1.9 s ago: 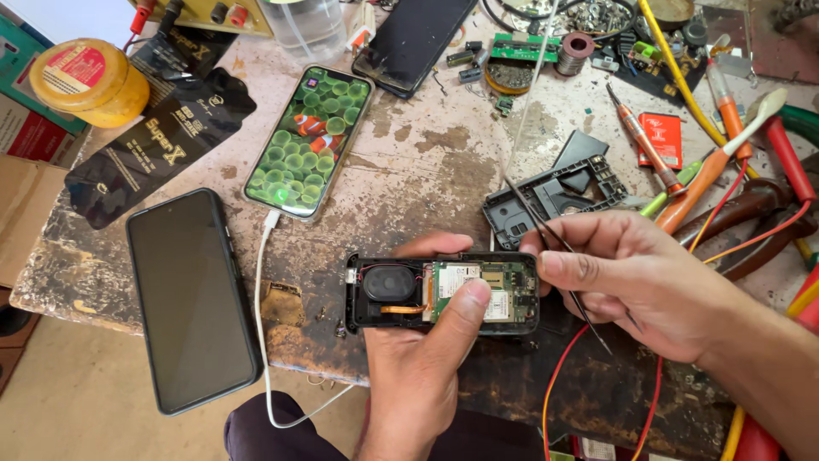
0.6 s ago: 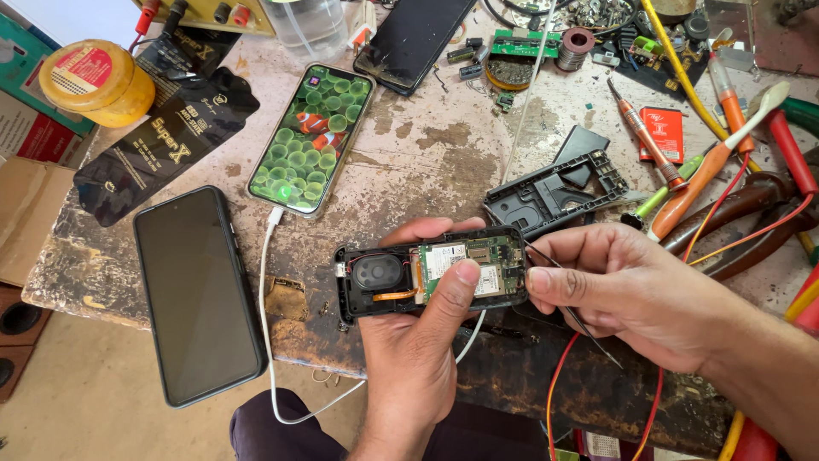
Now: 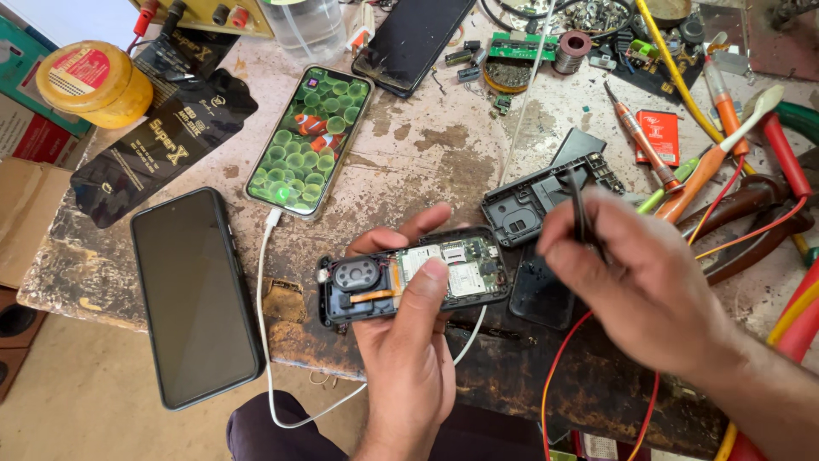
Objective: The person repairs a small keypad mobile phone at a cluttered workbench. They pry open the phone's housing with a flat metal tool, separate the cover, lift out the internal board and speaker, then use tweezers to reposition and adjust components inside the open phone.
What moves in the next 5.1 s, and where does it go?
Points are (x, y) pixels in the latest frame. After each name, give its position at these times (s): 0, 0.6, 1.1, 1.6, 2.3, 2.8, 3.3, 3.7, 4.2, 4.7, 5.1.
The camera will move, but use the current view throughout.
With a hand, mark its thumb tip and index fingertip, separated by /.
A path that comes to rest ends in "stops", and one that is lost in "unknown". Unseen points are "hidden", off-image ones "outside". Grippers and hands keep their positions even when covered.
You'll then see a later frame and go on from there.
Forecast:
small black keypad phone: (413, 278) (443, 241) (461, 252) (465, 253) (459, 259) (461, 258) (456, 252) (456, 246) (429, 283) (417, 285) (407, 287)
black metal tweezers: (582, 224) (642, 242) (639, 251) (645, 258) (627, 289) (630, 282) (627, 273) (632, 277) (594, 319) (687, 201) (637, 281)
left hand: (435, 268)/(402, 239) (477, 260)/(435, 231) (498, 266)/(461, 238) (517, 272)/(469, 243) (525, 287)/(462, 242) (527, 287)/(465, 245) (514, 281)/(453, 244) (508, 273)/(444, 222) (463, 322)/(414, 211) (458, 329)/(402, 226) (463, 326)/(401, 251)
right hand: (548, 253)/(545, 248) (552, 261)/(532, 233) (563, 266)/(547, 242) (564, 269)/(552, 248) (553, 280)/(550, 259) (557, 275)/(553, 260) (556, 278)/(548, 257) (551, 272)/(545, 245) (529, 294)/(532, 276) (662, 190)/(583, 206) (573, 296)/(578, 261)

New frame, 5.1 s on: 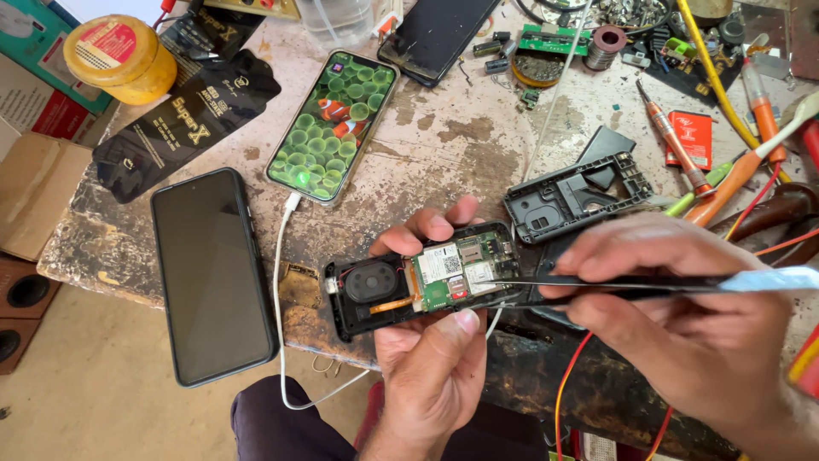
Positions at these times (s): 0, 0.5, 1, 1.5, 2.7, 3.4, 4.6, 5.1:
small black keypad phone: (422, 279) (420, 283) (420, 279) (423, 280) (495, 255) (500, 249) (531, 268) (528, 268)
black metal tweezers: (659, 286) (656, 308) (592, 357) (572, 335) (682, 261) (686, 262) (695, 176) (639, 182)
left hand: (477, 322)/(419, 243) (477, 325)/(418, 250) (475, 322)/(413, 245) (490, 320)/(418, 246) (505, 301)/(479, 204) (510, 297)/(487, 196) (539, 328)/(502, 199) (537, 316)/(495, 207)
right hand: (591, 298)/(598, 263) (586, 306)/(612, 271) (568, 377)/(595, 341) (569, 386)/(586, 347) (609, 264)/(668, 228) (621, 250)/(667, 214) (651, 195)/(674, 169) (639, 173)/(632, 158)

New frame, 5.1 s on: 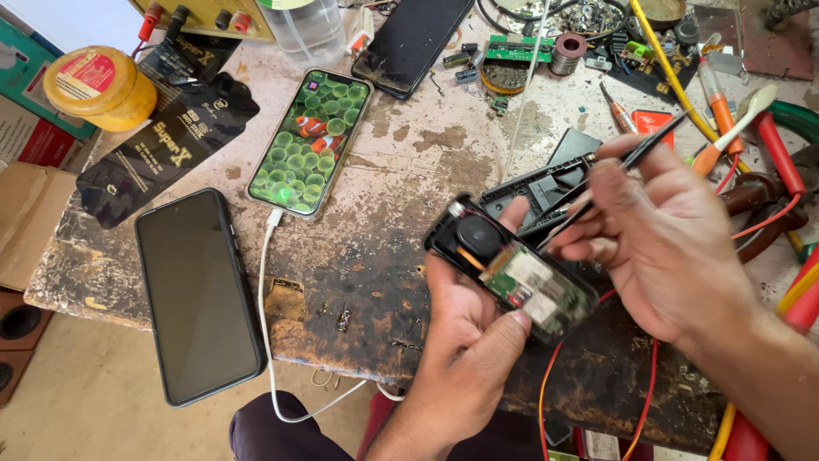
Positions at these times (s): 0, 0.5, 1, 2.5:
small black keypad phone: (511, 269) (469, 271) (465, 269) (447, 279)
black metal tweezers: (612, 179) (657, 277) (645, 323) (661, 272)
left hand: (522, 316)/(476, 211) (531, 298)/(437, 212) (526, 301)/(435, 222) (511, 308)/(412, 240)
right hand: (611, 171)/(604, 157) (577, 293)/(645, 249) (560, 332)/(603, 300) (588, 287)/(655, 238)

